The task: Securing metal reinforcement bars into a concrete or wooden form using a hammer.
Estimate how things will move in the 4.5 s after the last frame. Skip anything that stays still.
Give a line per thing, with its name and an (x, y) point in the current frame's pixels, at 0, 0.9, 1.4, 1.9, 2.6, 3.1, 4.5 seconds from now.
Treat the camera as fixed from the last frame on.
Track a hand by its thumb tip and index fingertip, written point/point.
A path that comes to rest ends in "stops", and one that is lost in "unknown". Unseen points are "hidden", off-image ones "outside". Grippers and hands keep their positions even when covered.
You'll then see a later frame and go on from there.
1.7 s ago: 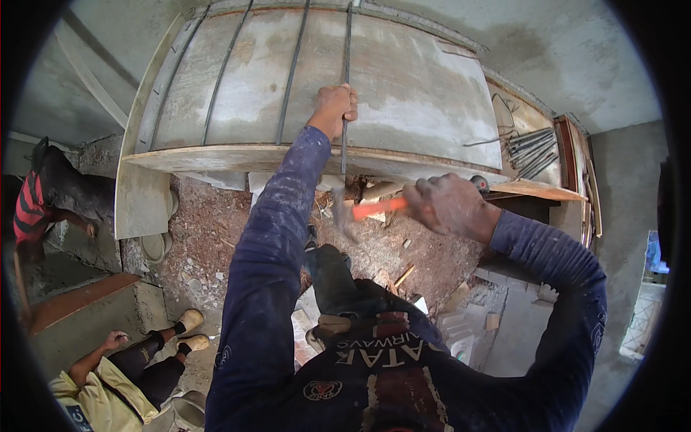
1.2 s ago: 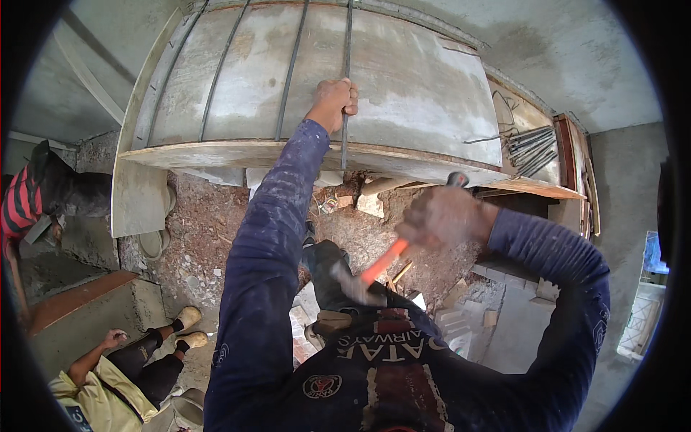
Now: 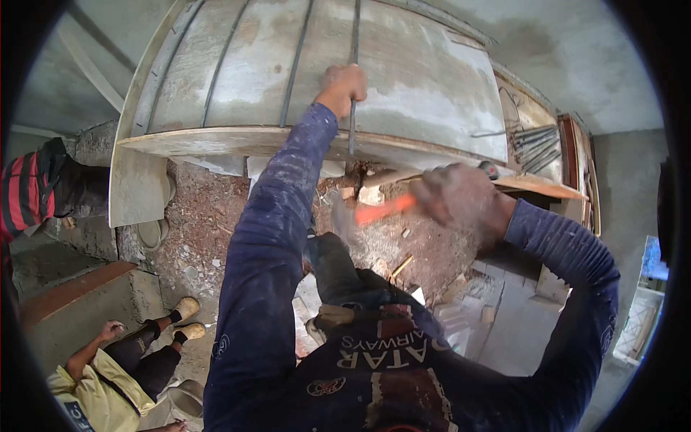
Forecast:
claw hammer with orange handle: (393, 206) (399, 172) (391, 238) (396, 197) (395, 193) (391, 228) (403, 193)
right hand: (413, 206)/(425, 189) (420, 174)/(436, 164) (415, 225)/(427, 209) (414, 230)/(422, 214) (421, 197)/(435, 184) (416, 227)/(425, 209) (418, 201)/(438, 181)

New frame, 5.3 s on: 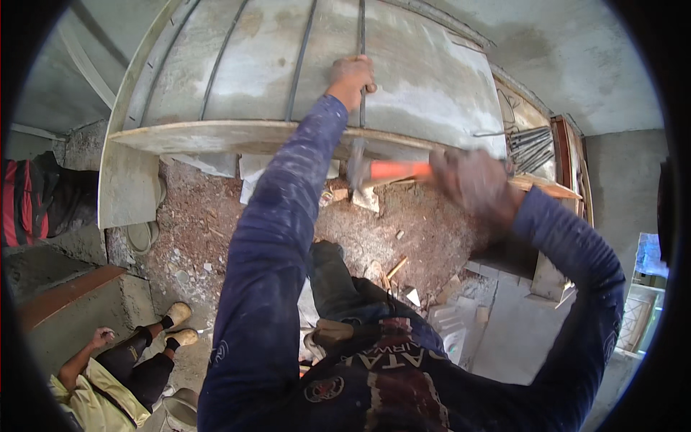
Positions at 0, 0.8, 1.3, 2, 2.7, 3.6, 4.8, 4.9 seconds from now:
claw hammer with orange handle: (408, 170) (444, 228) (417, 210) (454, 157) (508, 120) (542, 107) (520, 113) (511, 108)
straight steel rebar rod: (362, 49) (367, 50) (372, 46) (371, 38) stops
left hand: (369, 62)/(371, 66) (363, 83)/(344, 87) (367, 89)/(349, 98) (351, 95)/(336, 99) (350, 115)/(339, 118) (338, 123)/(327, 120) (452, 222)/(449, 212) (435, 238)/(428, 230)
right hand: (428, 164)/(443, 151) (431, 253)/(449, 248) (408, 243)/(421, 244) (435, 196)/(442, 196) (474, 131)/(478, 141) (497, 130)/(491, 140) (488, 125)/(484, 113) (480, 120)/(475, 109)

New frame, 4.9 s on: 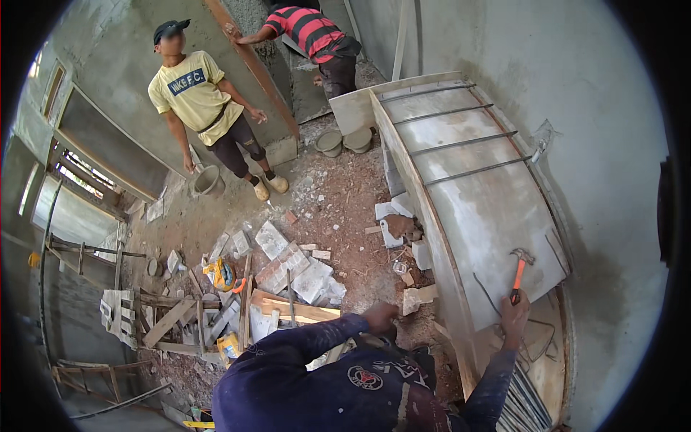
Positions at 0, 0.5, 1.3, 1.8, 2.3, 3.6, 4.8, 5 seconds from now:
straight steel rebar rod: hidden hidden hidden hidden hidden (395, 331) (497, 219) (497, 223)
left hand: (390, 325)/(395, 319) (345, 352)/(340, 345) (399, 325)/(395, 322) (500, 376)/(513, 368) (463, 362)/(470, 351) (365, 324)/(367, 319) (480, 226)/(479, 225) (485, 228)/(485, 228)
right hand: (505, 298)/(513, 293) (504, 384)/(522, 378) (536, 374)/(534, 372) (506, 368)/(504, 366) (505, 386)/(506, 384) (456, 351)/(467, 345) (501, 308)/(510, 307) (499, 308)/(509, 306)

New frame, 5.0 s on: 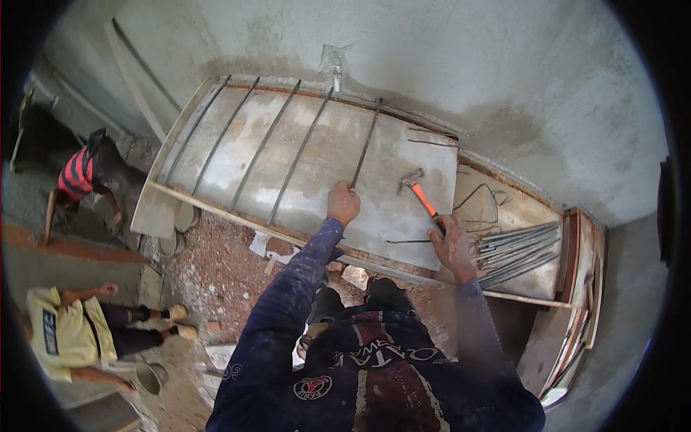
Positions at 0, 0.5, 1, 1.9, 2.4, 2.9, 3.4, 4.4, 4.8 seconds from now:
claw hammer with orange handle: (429, 206) (429, 206) (429, 206) (429, 206) (429, 206) (429, 206) (429, 206) (429, 197) (388, 277)
straight steel rebar rod: (356, 173) (362, 179) (354, 179) (351, 174) (348, 170) (339, 173) (342, 176) (351, 186) (355, 180)
left hand: (351, 189)/(351, 187) (357, 192)/(360, 190) (350, 189)/(356, 190) (349, 189)/(348, 183) (342, 184)/(345, 184) (338, 180)/(340, 187) (341, 185)/(343, 185) (350, 198)/(351, 194) (353, 201)/(357, 203)
right hand: (432, 233)/(438, 221) (429, 232)/(441, 216) (435, 224)/(437, 212) (432, 221)/(435, 212) (431, 222)/(435, 216) (381, 326)/(397, 322) (385, 332)/(387, 329) (439, 215)/(446, 212) (397, 294)/(413, 292)

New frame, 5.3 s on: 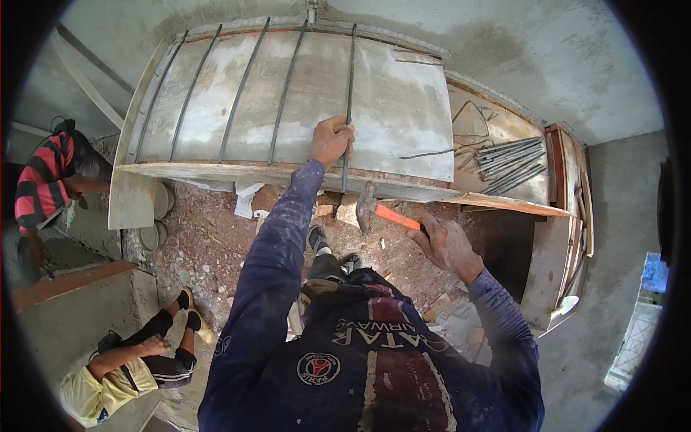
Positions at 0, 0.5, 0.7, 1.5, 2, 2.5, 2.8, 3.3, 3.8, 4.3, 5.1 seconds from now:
claw hammer with orange handle: (404, 220) (383, 244) (384, 247) (369, 258) (376, 262) (390, 202) (381, 265) (389, 197) (376, 259) (383, 221) (391, 197)
left hand: (352, 128)/(349, 122) (352, 125)/(347, 116) (354, 127)/(348, 117) (355, 124)/(344, 108) (358, 122)/(348, 105) (358, 123)/(347, 104) (358, 122)/(350, 105) (356, 119)/(348, 103) stops
right hand: (411, 236)/(426, 229) (395, 255)/(408, 244) (394, 261)/(408, 251) (383, 265)/(397, 252) (394, 254)/(402, 238) (407, 209)/(420, 202) (396, 252)/(402, 240) (411, 210)/(420, 198) (396, 241)/(405, 229) (401, 232)/(409, 219) (408, 203)/(420, 191)

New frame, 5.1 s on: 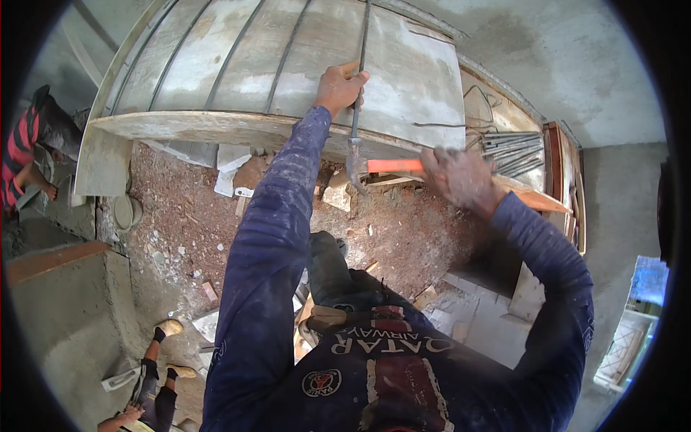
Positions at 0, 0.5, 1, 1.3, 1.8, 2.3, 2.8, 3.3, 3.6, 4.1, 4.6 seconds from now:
claw hammer with orange handle: (402, 165) (385, 201) (396, 161) (388, 236) (401, 160) (386, 208) (432, 179) (403, 199) (402, 165) (405, 177) (395, 192)
straight steel rebar rod: (362, 62) (361, 63) (359, 64) (362, 62) (361, 62) (362, 60) (361, 63) (360, 71) stops
left hand: (368, 77)/(356, 65) (370, 77)/(358, 65) (365, 77)/(358, 67) (369, 77)/(359, 67) (365, 72)/(355, 63) (368, 76)/(357, 67) (362, 86)/(352, 79) (362, 96)/(351, 92) stops
right hand: (420, 173)/(434, 161) (408, 196)/(424, 181) (427, 167)/(435, 160) (406, 224)/(421, 205) (416, 171)/(433, 162) (404, 207)/(419, 187) (440, 194)/(451, 190) (414, 206)/(428, 203) (418, 180)/(433, 172) (423, 184)/(435, 171) (416, 195)/(426, 179)

